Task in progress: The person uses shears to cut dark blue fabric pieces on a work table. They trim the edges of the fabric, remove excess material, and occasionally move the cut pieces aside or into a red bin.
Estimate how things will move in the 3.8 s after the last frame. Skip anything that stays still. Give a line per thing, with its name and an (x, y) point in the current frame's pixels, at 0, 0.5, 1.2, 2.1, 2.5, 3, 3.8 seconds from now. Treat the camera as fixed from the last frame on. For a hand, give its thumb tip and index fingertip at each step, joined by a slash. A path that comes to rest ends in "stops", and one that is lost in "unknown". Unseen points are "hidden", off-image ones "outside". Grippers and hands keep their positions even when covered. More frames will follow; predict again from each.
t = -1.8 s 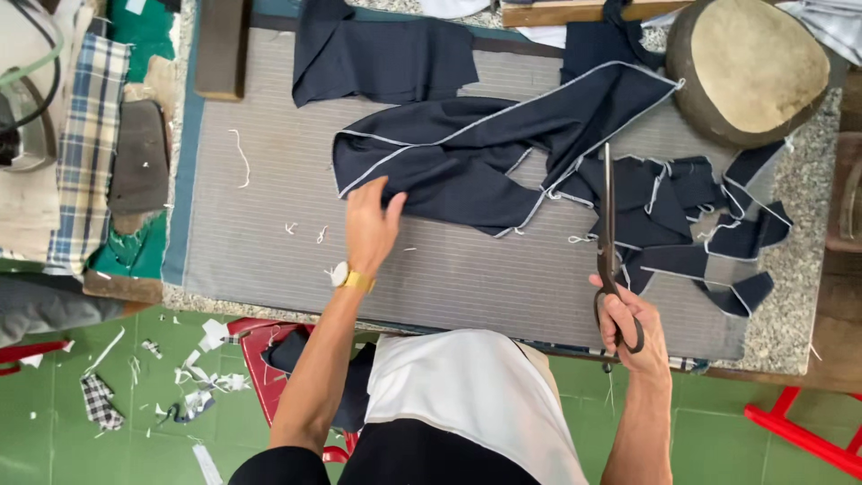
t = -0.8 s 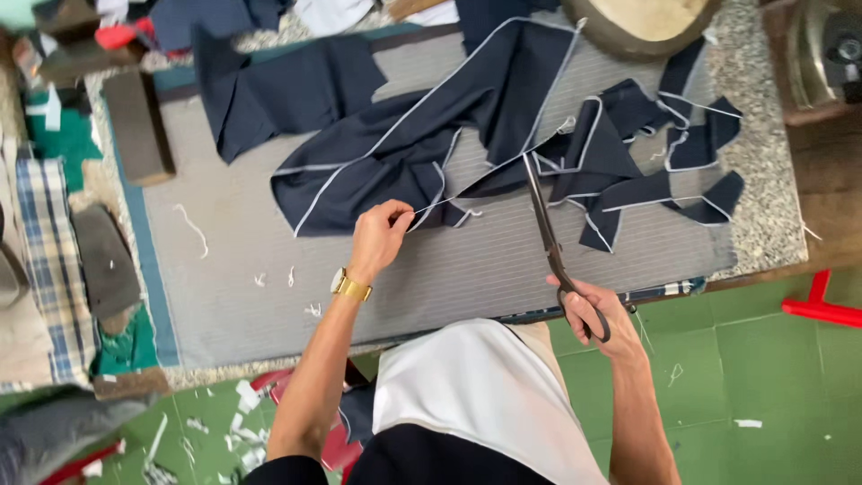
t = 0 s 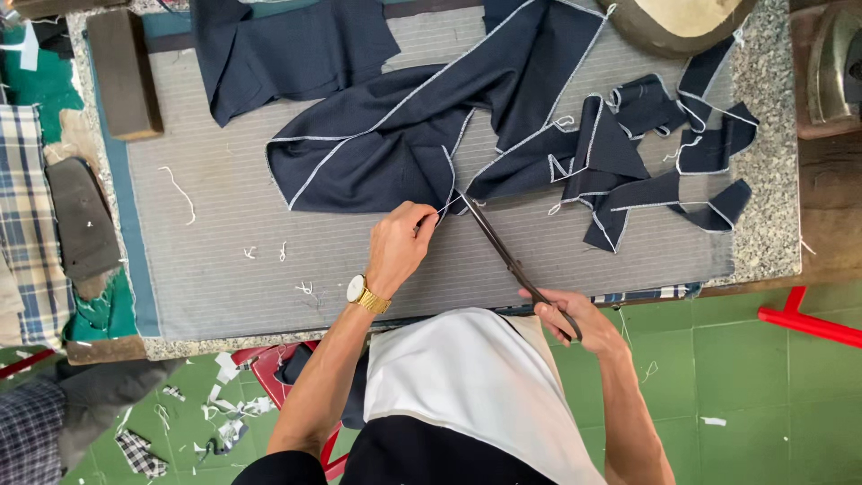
large tailor's shears: (513, 265) (513, 263) (511, 269) (540, 252) (531, 247) (506, 251) (468, 268)
large navy fabric panel with white edging: (424, 121) (422, 120) (424, 117) (424, 119) (389, 149) (376, 150) (385, 141)
left hand: (433, 216)/(435, 216) (433, 218)/(434, 218) (425, 197)/(429, 202) (325, 229)/(331, 234) (227, 251)/(218, 246) (360, 219)/(348, 218) (379, 198)/(386, 202)
right hand: (538, 308)/(525, 296) (539, 304)/(526, 293) (544, 312)/(521, 301) (563, 294)/(547, 279) (556, 288)/(540, 276) (537, 289)/(516, 277) (500, 306)/(483, 295)

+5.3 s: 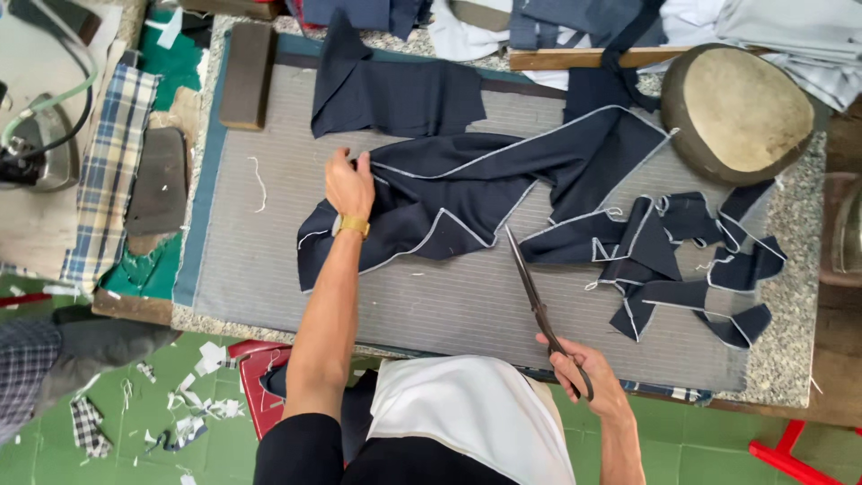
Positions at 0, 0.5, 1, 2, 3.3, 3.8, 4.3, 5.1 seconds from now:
large tailor's shears: (539, 310) (543, 309) (567, 308) (573, 313) (520, 308) (587, 310) (575, 311) (515, 310)
large navy fabric panel with white edging: (465, 178) (483, 178) (467, 173) (390, 171) (385, 170) (363, 183) (354, 179) (354, 183)
left hand: (361, 154)/(349, 154) (490, 214)/(473, 179) (323, 183)/(334, 189) (505, 255)/(501, 256) (478, 242)/(480, 252) (411, 310)/(402, 313) (502, 237)/(495, 238) (470, 221)/(471, 223)
right hand: (552, 355)/(538, 338) (554, 358)/(542, 342) (578, 359)/(564, 341) (584, 359)/(568, 341) (537, 356)/(524, 339) (599, 355)/(582, 336) (584, 357)/(570, 338) (536, 354)/(513, 340)

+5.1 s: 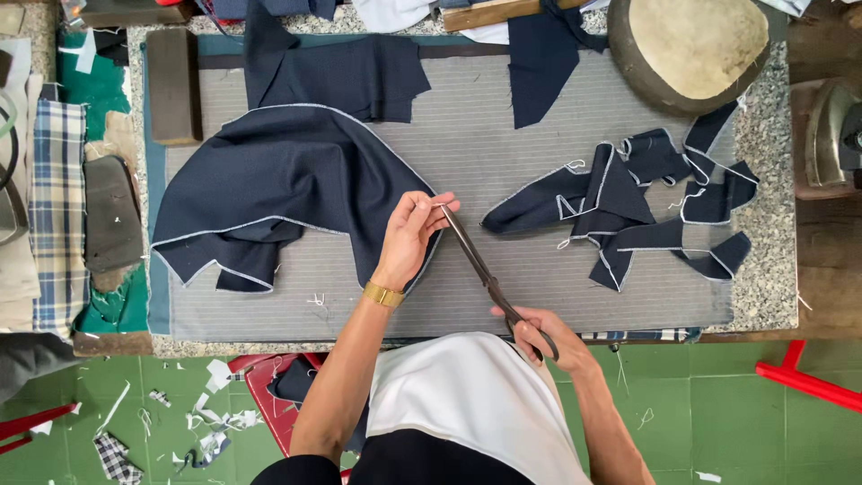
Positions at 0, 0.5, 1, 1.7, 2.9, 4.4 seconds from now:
large tailor's shears: (490, 283) (490, 280) (555, 268) (541, 261) (251, 441) (653, 302)
large navy fabric panel with white edging: (296, 182) (304, 180) (285, 184) (252, 208) outside hidden
small navy fabric panel with white edging: (539, 202) (539, 202) (539, 202) (539, 202) (539, 202) (574, 123)
left hand: (427, 200)/(428, 202) (433, 205)/(435, 209) (352, 207)/(354, 191) (347, 287)/(341, 278) outside (548, 106)/(536, 112)
right hand: (516, 324)/(494, 313) (510, 322)/(496, 310) (563, 315)/(552, 300) (564, 299)/(545, 292) (267, 452)/(294, 440) (647, 347)/(626, 327)

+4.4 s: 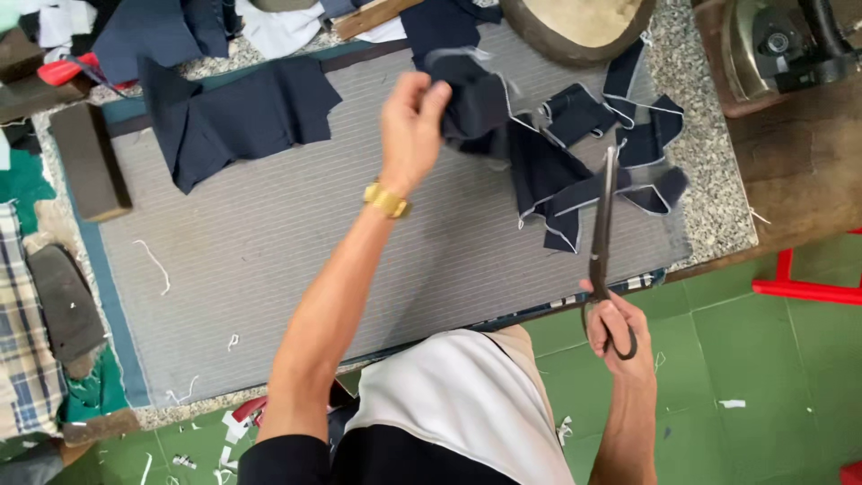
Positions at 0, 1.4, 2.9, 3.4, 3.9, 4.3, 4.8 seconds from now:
large tailor's shears: (599, 256) (489, 271) (443, 265) (425, 276) (420, 264) (487, 237) (485, 240)
small navy fabric panel with white edging: (469, 101) (277, 231) (261, 233) (260, 234) (263, 235) (259, 235) (252, 192)
small navy fabric panel with white edging: (545, 168) (545, 168) (545, 168) (545, 168) (545, 168) (489, 188) (464, 195)
left hand: (442, 91)/(434, 99) (224, 249)/(225, 254) (347, 277)/(338, 262) (347, 279)/(338, 263) (340, 276)/(340, 265) (334, 275)/(336, 273) (212, 172)/(222, 169)
right hand: (602, 301)/(581, 286) (506, 318)/(494, 294) (456, 297)/(455, 289) (441, 303)/(441, 301) (429, 292)/(431, 286) (487, 263)/(486, 263) (495, 274)/(484, 262)

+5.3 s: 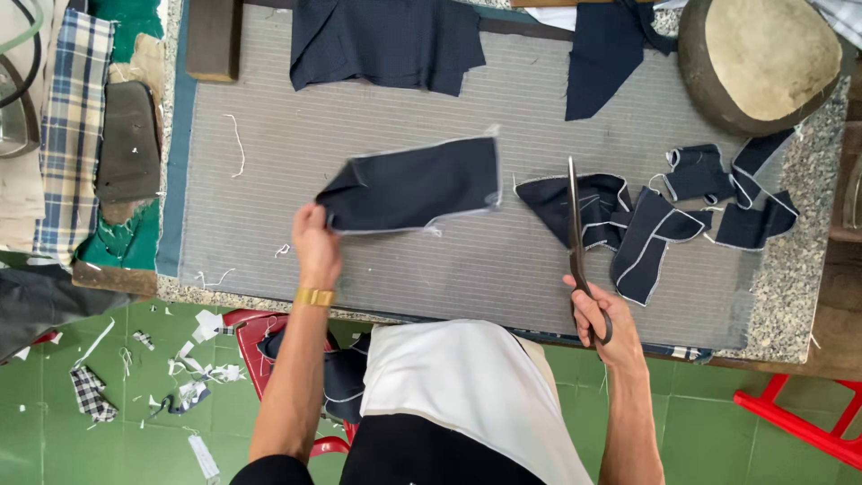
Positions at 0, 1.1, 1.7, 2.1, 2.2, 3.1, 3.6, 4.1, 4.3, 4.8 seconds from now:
large tailor's shears: (576, 253) (527, 236) (522, 211) (555, 243) (557, 255) (523, 255) (479, 232) (469, 215) (478, 213) (503, 246)
small navy fabric panel with white edging: (415, 186) (361, 202) (362, 201) (365, 197) (367, 198) (333, 177) (326, 177) (327, 177) (328, 175) (338, 177)
left hand: (318, 208)/(317, 205) (467, 156)/(466, 157) (469, 147)/(470, 150) (448, 161)/(439, 143) (425, 163)/(415, 141) (421, 174)/(418, 147) (447, 149)/(445, 148) (449, 145)/(449, 143) (449, 127)/(445, 130) (413, 226)/(403, 199)
right hand: (578, 293)/(566, 279) (536, 272)/(532, 265) (528, 249)/(529, 243) (558, 283)/(556, 270) (561, 294)/(559, 282) (524, 295)/(523, 280) (473, 267)/(480, 260) (464, 245)/(473, 245) (469, 248)/(476, 245) (514, 281)/(507, 274)

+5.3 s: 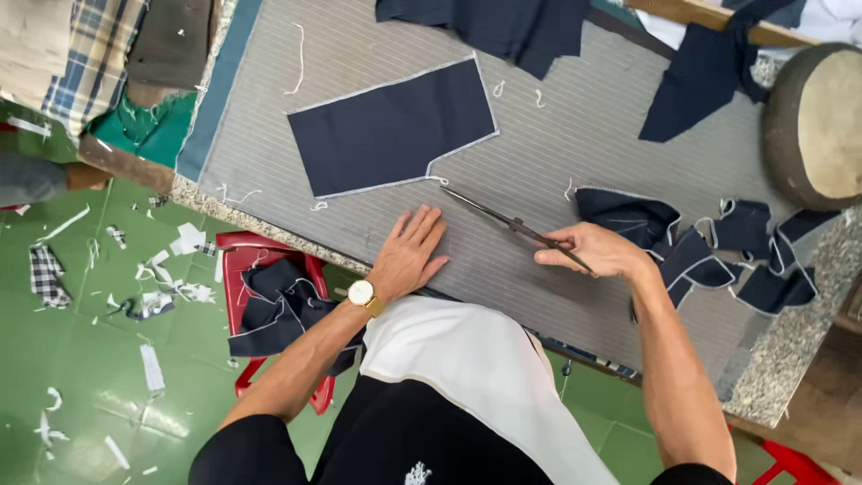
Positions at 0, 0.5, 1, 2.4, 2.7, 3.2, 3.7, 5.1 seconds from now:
large tailor's shears: (517, 225) (536, 197) (501, 207) (635, 323) (728, 379) (679, 337) (611, 301) (589, 287)
small navy fabric panel with white edging: (626, 216) (626, 216) (626, 216) (623, 229) (728, 253) (603, 162) (580, 160) (583, 164)
narrow navy fabric strip: hidden hidden hidden hidden hidden (609, 233) (581, 234) (581, 234)
left hand: (449, 259)/(445, 224) (456, 234)/(445, 197) (435, 257)/(431, 223) (597, 214)/(582, 198) (757, 219)/(746, 218) (520, 162)/(512, 150) (521, 212)/(525, 206) (575, 216)/(573, 218)
right hand: (533, 258)/(533, 251) (560, 230)/(562, 224) (525, 236)/(530, 227) (632, 372)/(614, 346) (715, 421)/(681, 408) (668, 382)/(657, 355) (620, 350)/(601, 326) (593, 330)/(579, 318)

